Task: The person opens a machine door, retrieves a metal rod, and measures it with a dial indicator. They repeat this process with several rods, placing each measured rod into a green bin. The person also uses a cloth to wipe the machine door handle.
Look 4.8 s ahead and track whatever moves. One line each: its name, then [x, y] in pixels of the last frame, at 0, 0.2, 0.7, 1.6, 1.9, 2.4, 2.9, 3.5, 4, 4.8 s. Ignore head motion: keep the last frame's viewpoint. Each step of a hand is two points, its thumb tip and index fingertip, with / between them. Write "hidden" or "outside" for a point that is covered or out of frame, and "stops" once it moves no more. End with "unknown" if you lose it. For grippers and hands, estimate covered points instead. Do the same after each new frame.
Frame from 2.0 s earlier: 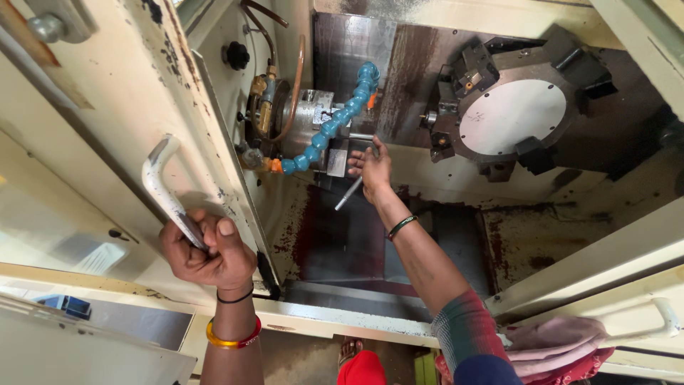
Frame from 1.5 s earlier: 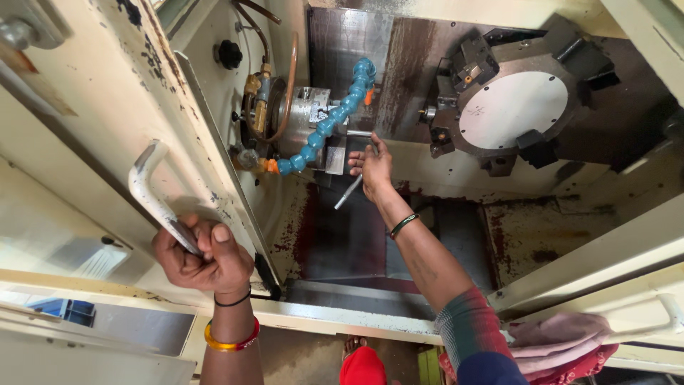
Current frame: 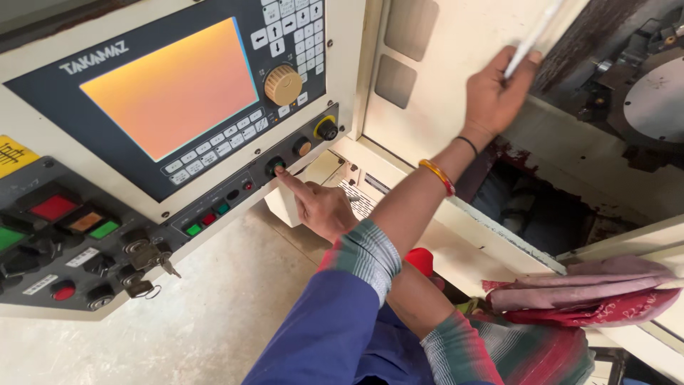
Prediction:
cream sliding machine door with windows: [454, 70] [475, 87] [532, 123] [674, 188] [672, 185] outside outside outside [683, 206] outside
steel rod: hidden [364, 198] [457, 319] outside outside outside outside outside outside outside
pink and red cloth: [582, 294] [582, 294] [585, 319] [610, 318] stops
left hand: [534, 59]/[532, 63] [581, 87]/[568, 103] outside outside outside outside outside outside outside outside
right hand: [299, 194]/[280, 169] [312, 191]/[296, 166] [491, 238]/[509, 227] outside outside outside outside outside outside outside

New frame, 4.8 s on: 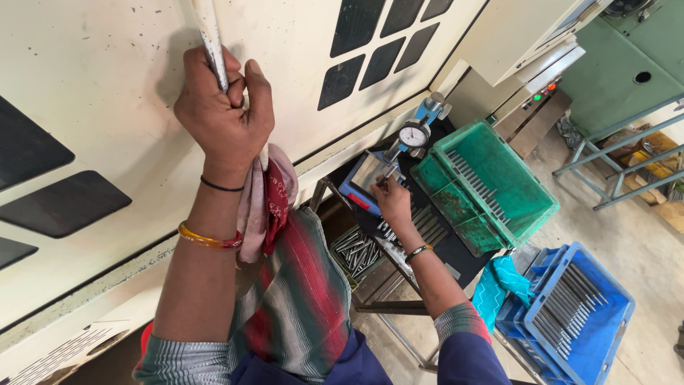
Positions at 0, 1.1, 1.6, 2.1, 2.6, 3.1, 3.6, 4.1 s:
cream sliding machine door with windows: [118, 144] [113, 144] [114, 144] [119, 143] [146, 148] [183, 163] [183, 172] [191, 160]
steel rod: [387, 175] [384, 170] [385, 170] [384, 166] [425, 156] [515, 190] [485, 197] [459, 163]
left hand: [251, 58]/[234, 65] [251, 59]/[235, 66] [252, 60]/[235, 67] [254, 60]/[238, 66] [244, 61]/[225, 74] [242, 75]/[227, 76] [240, 79]/[225, 91] [244, 80]/[231, 95]
right hand: [373, 186]/[380, 180] [376, 175]/[383, 169] [376, 174]/[383, 169] [376, 174]/[385, 168] [418, 157]/[426, 153] [502, 183]/[505, 193] [472, 194]/[480, 202] [461, 158]/[453, 160]

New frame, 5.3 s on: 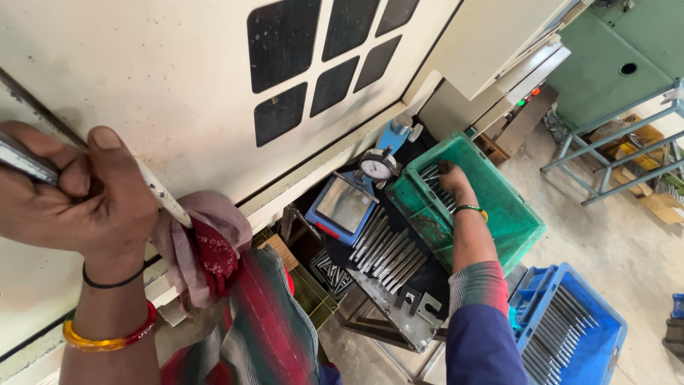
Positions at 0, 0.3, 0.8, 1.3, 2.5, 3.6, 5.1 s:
cream sliding machine door with windows: [37, 278] [32, 278] [35, 282] [31, 274] outside outside outside
pink and red cloth: [203, 246] [203, 246] [203, 246] [203, 246] [208, 253] [202, 266] [202, 266]
left hand: [97, 132]/[79, 157] [96, 136]/[80, 168] [95, 127]/[77, 160] [106, 135]/[84, 160] [107, 112]/[70, 116] [121, 112]/[88, 131] [116, 117]/[79, 120]
right hand: [440, 177]/[436, 156] [438, 175]/[442, 160] [434, 169]/[437, 161] [442, 166]/[443, 160] [209, 235]/[221, 244] [403, 227]/[418, 231] [361, 207]/[333, 234]

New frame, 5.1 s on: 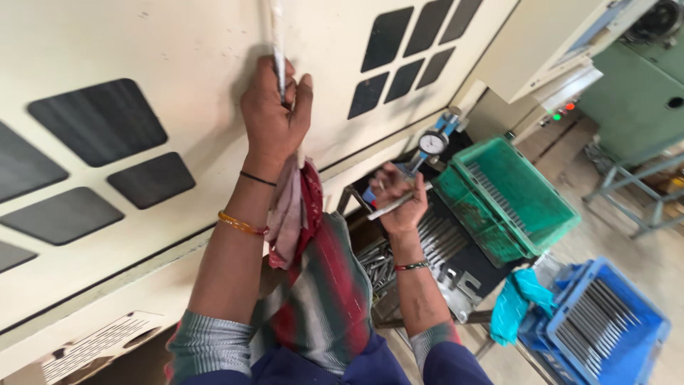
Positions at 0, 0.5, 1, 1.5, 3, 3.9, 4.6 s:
cream sliding machine door with windows: [144, 134] [54, 111] outside stops
steel rod: [398, 202] [309, 133] [295, 143] [302, 141] stops
left hand: [307, 76]/[291, 74] [331, 6]/outside [346, 18]/[286, 27] outside/[301, 20] stops
right hand: [423, 175]/[401, 194] [285, 133]/[286, 146] [289, 131]/[281, 143] [307, 127]/[288, 142] stops

